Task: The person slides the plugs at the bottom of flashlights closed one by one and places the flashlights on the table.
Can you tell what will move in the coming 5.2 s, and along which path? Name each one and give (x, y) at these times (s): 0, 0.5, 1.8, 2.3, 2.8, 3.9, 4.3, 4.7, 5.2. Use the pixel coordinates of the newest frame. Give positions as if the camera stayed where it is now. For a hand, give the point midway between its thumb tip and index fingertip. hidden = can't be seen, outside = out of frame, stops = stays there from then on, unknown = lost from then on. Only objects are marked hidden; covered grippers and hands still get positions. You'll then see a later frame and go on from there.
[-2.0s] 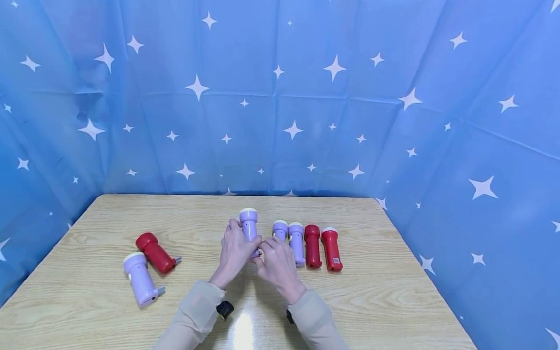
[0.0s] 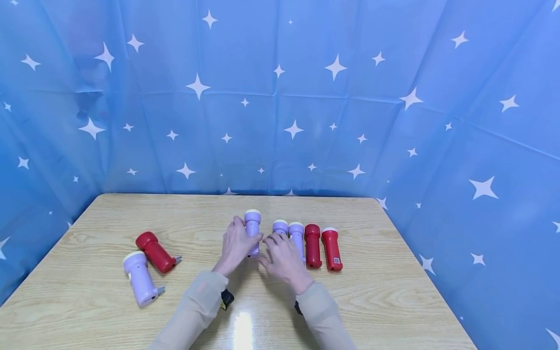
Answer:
purple flashlight: (253, 230) (259, 235) (264, 239) stops
red flashlight: (156, 252) (156, 252) (156, 252) (156, 252) (148, 243) (158, 251) (166, 245) (173, 240) (189, 237)
left hand: (260, 231) (263, 233) (257, 234) (208, 231) (166, 249) (161, 250) (169, 246) (182, 248) (198, 243)
right hand: (266, 249) (279, 250) stops

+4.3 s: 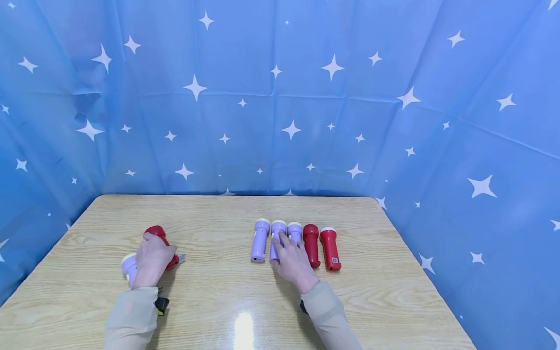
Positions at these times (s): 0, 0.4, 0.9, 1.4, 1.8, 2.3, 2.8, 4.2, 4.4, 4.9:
red flashlight: (164, 246) (171, 241) (186, 237) (205, 234) (216, 233) (228, 234) (235, 233) (242, 232) stops
left hand: (167, 246) (180, 249) (195, 244) (210, 237) (221, 236) (234, 236) (241, 234) (250, 233) stops
right hand: (280, 249) (279, 249) (279, 249) (278, 249) (270, 247) (261, 247) (256, 248) (260, 248) stops

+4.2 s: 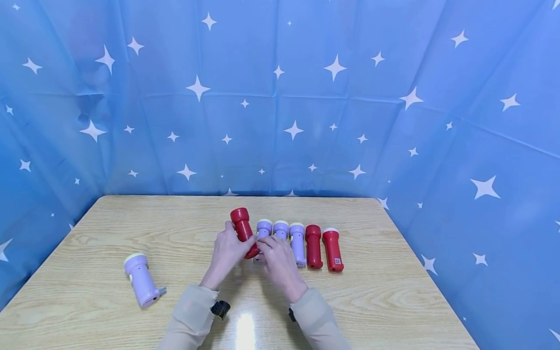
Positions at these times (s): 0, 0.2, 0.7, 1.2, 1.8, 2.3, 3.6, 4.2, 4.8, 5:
left hand: (252, 234) (253, 234) (254, 234) (257, 233) (257, 233) (255, 234) (252, 241) (249, 238) (230, 235) (215, 237)

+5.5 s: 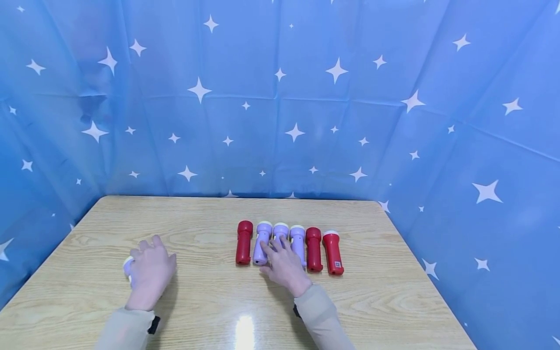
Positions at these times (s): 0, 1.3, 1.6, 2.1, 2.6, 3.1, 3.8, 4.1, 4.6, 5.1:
purple flashlight: (131, 273) (150, 277) (160, 274) (180, 263) (198, 255) (209, 247) (229, 242) (235, 241) (239, 240) (240, 239)
left hand: (169, 250) (152, 273) (162, 268) (181, 257) (199, 247) (213, 240) (234, 237) (240, 237) (244, 235) (246, 235)

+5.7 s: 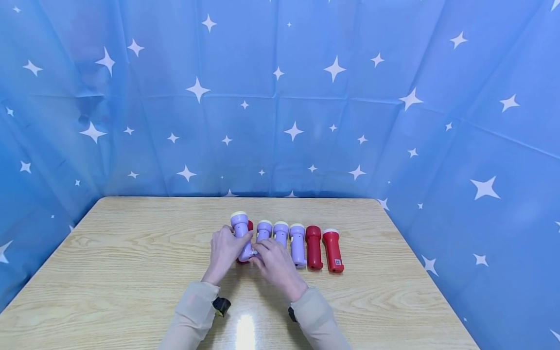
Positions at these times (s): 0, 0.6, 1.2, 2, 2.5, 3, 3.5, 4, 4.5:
purple flashlight: (243, 235) (244, 235) (244, 236) (247, 235) (248, 235) (248, 234) (246, 236) (241, 235) (229, 235)
left hand: (251, 236) (251, 235) (252, 236) (253, 235) (255, 235) (254, 234) (252, 236) (249, 235) (236, 234)

